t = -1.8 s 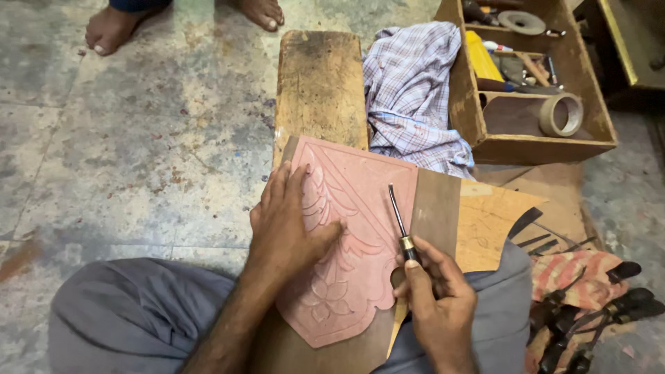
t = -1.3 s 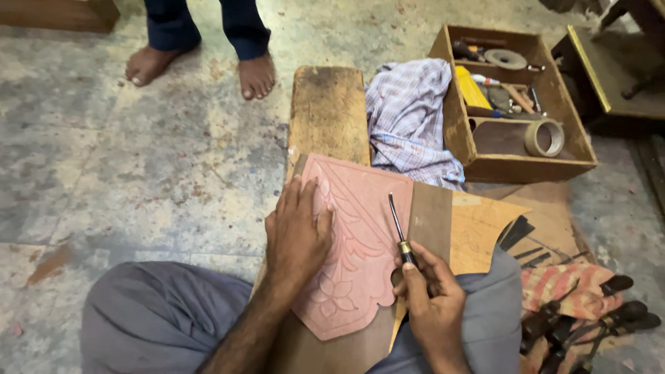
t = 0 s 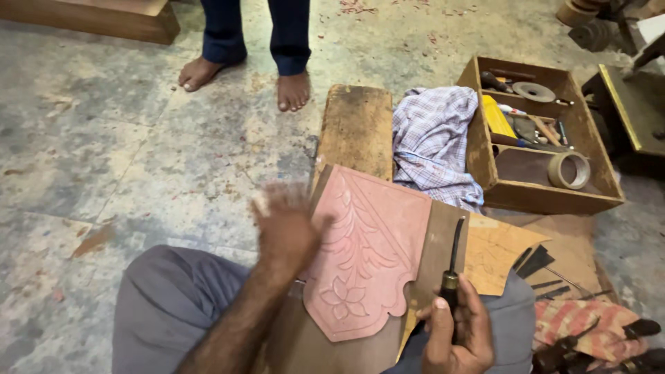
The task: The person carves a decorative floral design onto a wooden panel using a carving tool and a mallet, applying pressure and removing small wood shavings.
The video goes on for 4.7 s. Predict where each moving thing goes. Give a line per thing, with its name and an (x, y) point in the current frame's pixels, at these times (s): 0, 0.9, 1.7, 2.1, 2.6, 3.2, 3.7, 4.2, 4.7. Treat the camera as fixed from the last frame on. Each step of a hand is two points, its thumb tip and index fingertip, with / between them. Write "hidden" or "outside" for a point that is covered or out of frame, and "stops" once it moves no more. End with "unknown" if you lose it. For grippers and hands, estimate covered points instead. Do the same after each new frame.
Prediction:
carving gouge with black handle and brass ferrule: (450, 280) (392, 284) (380, 283) (383, 276) (376, 274) (379, 274) (378, 273) (378, 274) (371, 266)
left hand: (340, 226)/(316, 182) (356, 249)/(326, 197) (371, 260)/(318, 194) (374, 255)/(326, 193) (367, 254)/(320, 194) (369, 255)/(321, 194) (367, 252)/(321, 194) (367, 254)/(320, 196) (364, 247)/(320, 197)
right hand: (440, 302)/(461, 281) (395, 306)/(399, 283) (388, 303)/(387, 282) (390, 295)/(391, 276) (381, 291)/(382, 274) (385, 292)/(386, 278) (385, 289)/(385, 273) (385, 290)/(384, 275) (378, 283)/(376, 265)

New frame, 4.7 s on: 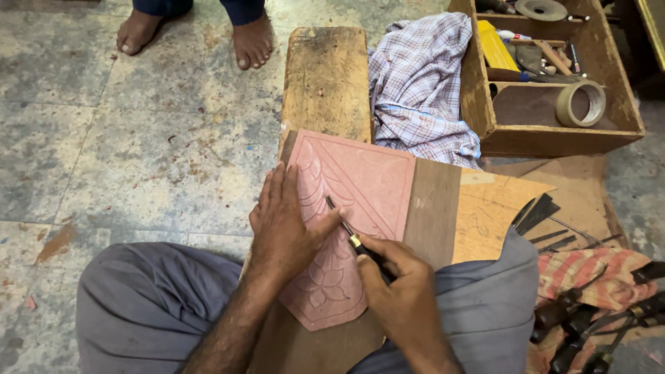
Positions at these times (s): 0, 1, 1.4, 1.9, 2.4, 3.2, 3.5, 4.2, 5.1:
carving gouge with black handle and brass ferrule: (354, 241) (353, 240) (375, 244) (366, 263) (362, 263) (362, 262) (364, 257) (356, 247) (360, 254)
left hand: (345, 219)/(289, 166) (343, 217)/(287, 165) (323, 188)/(285, 151) (348, 225)/(282, 149) (346, 227)/(283, 149) (344, 224)/(284, 149) (345, 222)/(285, 150) (341, 212)/(287, 149) (341, 221)/(284, 150)
right hand: (364, 259)/(360, 239) (361, 260)/(358, 242) (385, 267)/(386, 242) (377, 285)/(376, 259) (373, 283)/(373, 259) (370, 278)/(370, 255) (370, 275)/(372, 254) (365, 269)/(366, 246) (370, 274)/(367, 254)

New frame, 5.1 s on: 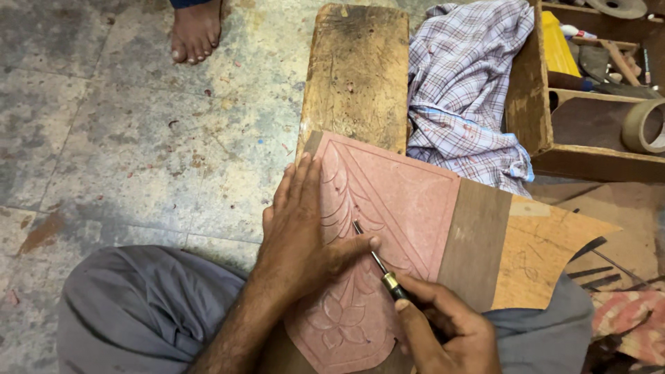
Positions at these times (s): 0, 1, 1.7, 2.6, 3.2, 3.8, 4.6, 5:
carving gouge with black handle and brass ferrule: (390, 280) (402, 260) (399, 315) (389, 294) (385, 289) (449, 266) (410, 302) (404, 306)
left hand: (374, 247)/(311, 157) (376, 242)/(314, 156) (377, 261)/(320, 157) (373, 252)/(319, 160) (370, 250)/(317, 160) (332, 202)/(312, 164) (338, 220)/(323, 164) (390, 272)/(326, 167)
right hand: (400, 306)/(397, 282) (413, 290)/(416, 260) (407, 344)/(409, 310) (400, 317)/(404, 295) (397, 309)/(396, 288) (461, 296)/(463, 268) (420, 325)/(427, 306) (412, 328)/(417, 305)

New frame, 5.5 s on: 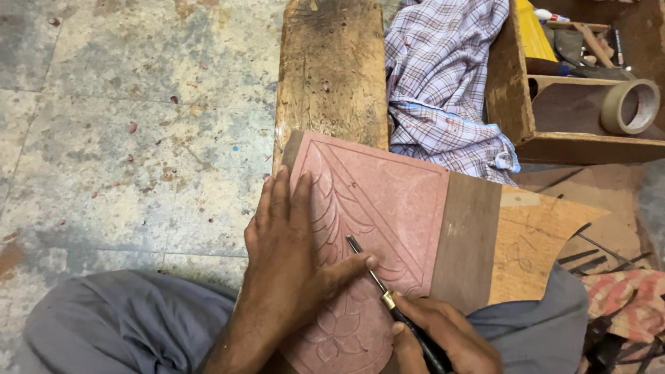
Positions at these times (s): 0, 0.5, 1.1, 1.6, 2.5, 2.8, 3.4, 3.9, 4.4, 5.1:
pink carved floral panel on a wooden backing board: (359, 251) (359, 252) (359, 250) (359, 249) (352, 240) (357, 248) (370, 260) (380, 267) (379, 265) (352, 255)
carving gouge with black handle and brass ferrule: (389, 300) (392, 307) (388, 295) (392, 269) (447, 274) (435, 258) (451, 244) (467, 248) (477, 243) (423, 169)
left hand: (376, 265)/(303, 171) (374, 268)/(302, 169) (372, 261)/(301, 169) (363, 249)/(298, 171) (346, 284)/(355, 268) (335, 277)/(347, 237) (351, 267)/(364, 241) (328, 237)/(315, 192) (336, 217)/(298, 156) (346, 325)/(274, 278)
right hand: (404, 329)/(403, 304) (405, 323)/(404, 301) (404, 319)/(402, 296) (411, 295)/(404, 263) (461, 303)/(464, 276) (447, 288)/(448, 261) (458, 271)/(456, 245) (467, 277)/(465, 253) (474, 270)/(482, 246) (434, 187)/(430, 167)

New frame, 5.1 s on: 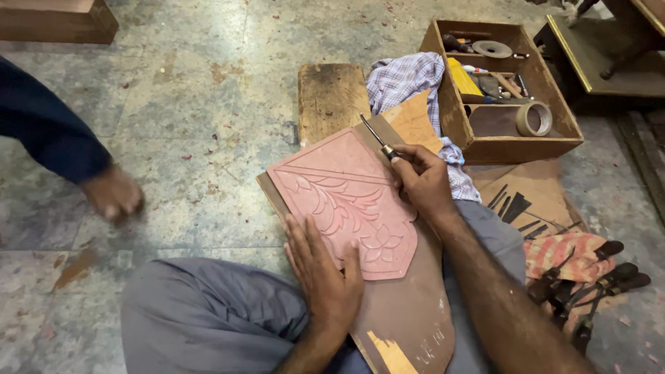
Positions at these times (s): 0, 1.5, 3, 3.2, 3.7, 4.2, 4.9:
carving gouge with black handle and brass ferrule: (388, 152) (377, 232) (357, 249) (358, 250) (352, 249) (363, 248) (356, 252)
left hand: (349, 243)/(301, 214) (291, 161)/(290, 157) (350, 226)/(309, 155) (350, 225)/(309, 153) (349, 222)/(308, 156) (330, 191)/(302, 148) (347, 226)/(310, 153)
right hand: (395, 161)/(392, 151) (379, 247)/(372, 235) (354, 260)/(352, 243) (356, 259)/(353, 244) (348, 255)/(346, 238) (363, 259)/(363, 236) (356, 264)/(354, 241)

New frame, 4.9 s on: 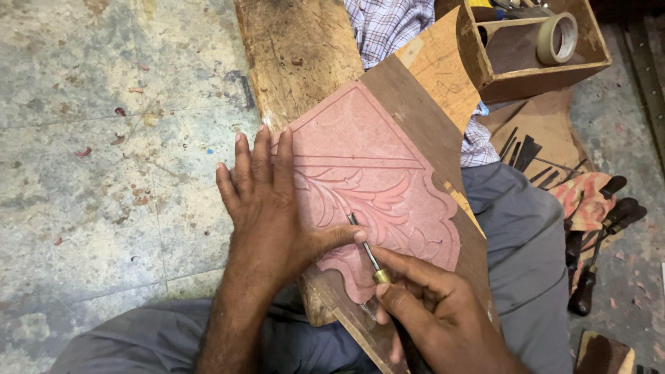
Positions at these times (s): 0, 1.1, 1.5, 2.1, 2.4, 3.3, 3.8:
left hand: (365, 244)/(283, 130) (364, 236)/(283, 134) (360, 229)/(283, 133) (347, 208)/(277, 134) (371, 243)/(288, 130) (367, 235)/(283, 132) (364, 229)/(283, 133)
right hand: (389, 300)/(372, 253) (377, 282)/(362, 252) (374, 283)/(360, 250) (390, 289)/(373, 249) (389, 292)/(373, 252) (380, 284)/(361, 246) (379, 278)/(360, 244)

